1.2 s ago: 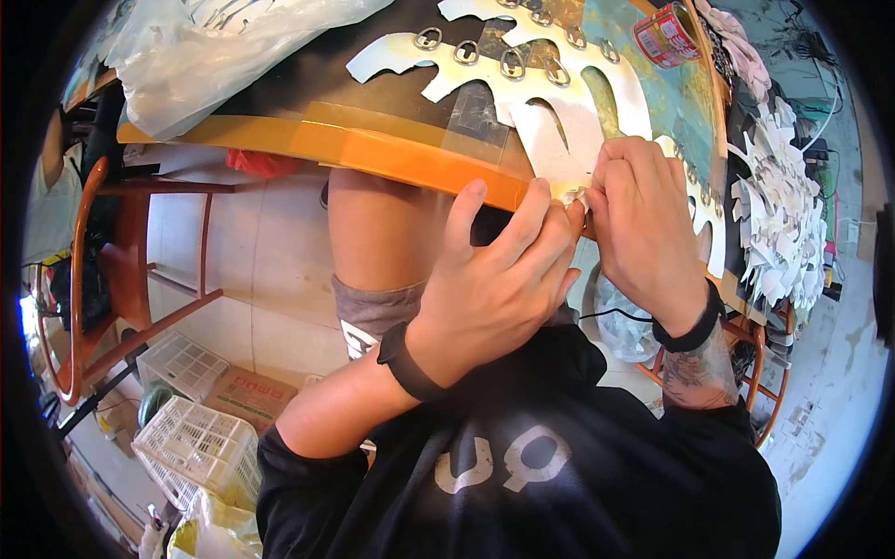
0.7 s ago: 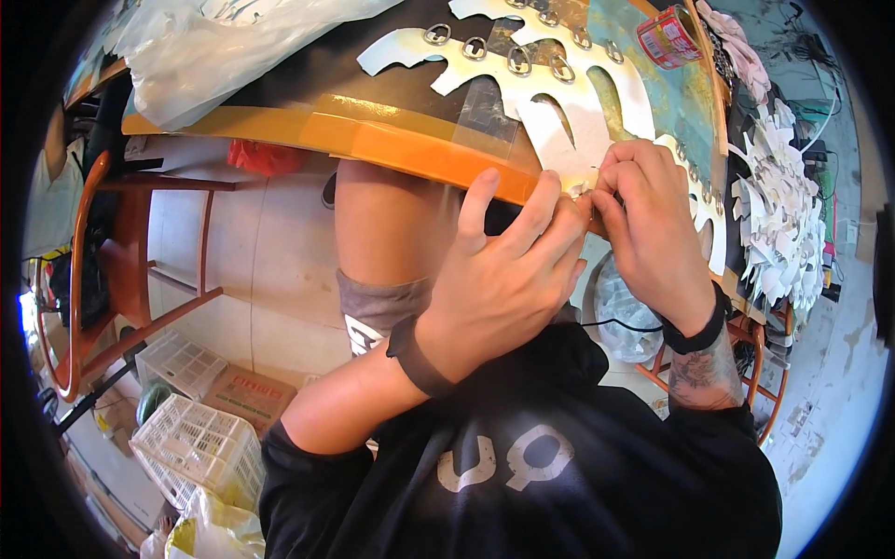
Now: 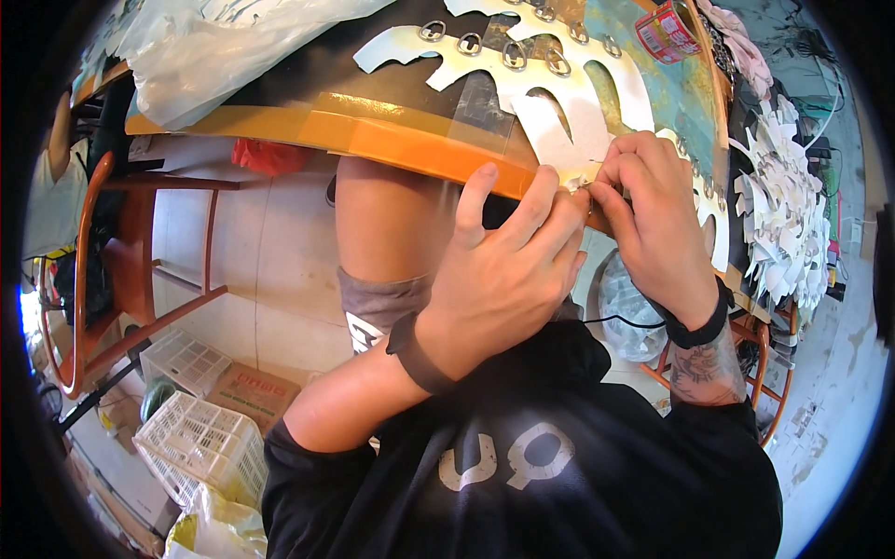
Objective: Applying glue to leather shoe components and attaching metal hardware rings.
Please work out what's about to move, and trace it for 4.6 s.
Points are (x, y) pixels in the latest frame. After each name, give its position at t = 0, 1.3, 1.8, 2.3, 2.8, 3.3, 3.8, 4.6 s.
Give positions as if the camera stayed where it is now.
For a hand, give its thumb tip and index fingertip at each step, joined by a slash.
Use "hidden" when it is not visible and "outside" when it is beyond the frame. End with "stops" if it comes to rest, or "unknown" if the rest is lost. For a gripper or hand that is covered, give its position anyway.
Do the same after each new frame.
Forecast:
white leather shoe piece with rings: (576, 172) (593, 175) (597, 173) (606, 177) (605, 177) (605, 178) (597, 185) (580, 176)
left hand: (565, 252)/(575, 201) (570, 242)/(588, 196) (549, 274)/(572, 221) (535, 267)/(573, 206) (543, 272)/(570, 199) (507, 248)/(549, 201) (562, 193)/(573, 178) (550, 187)/(555, 182)
right hand: (602, 193)/(607, 179) (617, 192)/(627, 165) (621, 244)/(597, 204) (601, 259)/(583, 211) (602, 256)/(592, 223) (593, 266)/(586, 232) (599, 240)/(608, 214) (595, 196)/(604, 186)

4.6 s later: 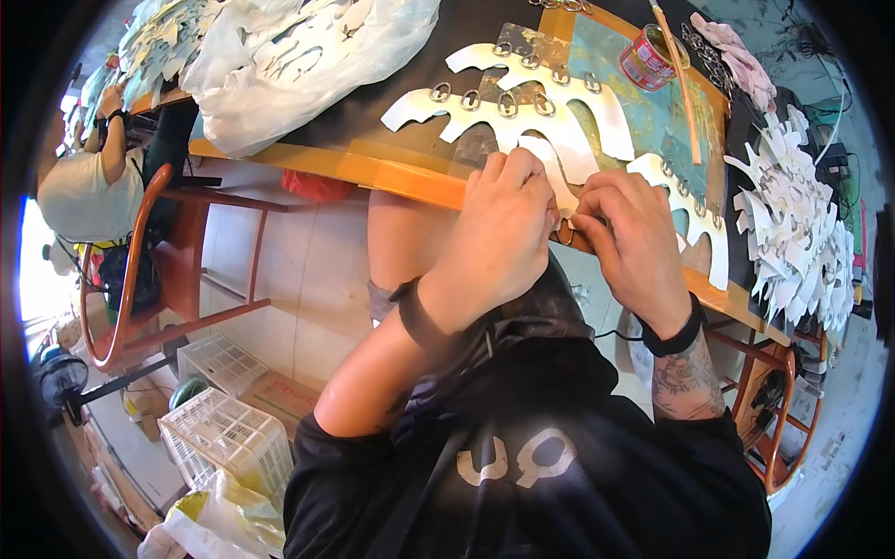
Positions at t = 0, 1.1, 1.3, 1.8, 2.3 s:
white leather shoe piece with rings: (566, 203) (560, 195) (583, 200) (587, 199) (549, 169)
left hand: (542, 214)/(544, 209) (535, 200)/(537, 196) (537, 208)/(552, 200) (542, 232)/(546, 202) (550, 236)/(545, 214)
right hand: (581, 220)/(587, 210) (587, 225)/(576, 211) (596, 250)/(584, 230) (592, 271)/(584, 238) (582, 242)/(576, 207)

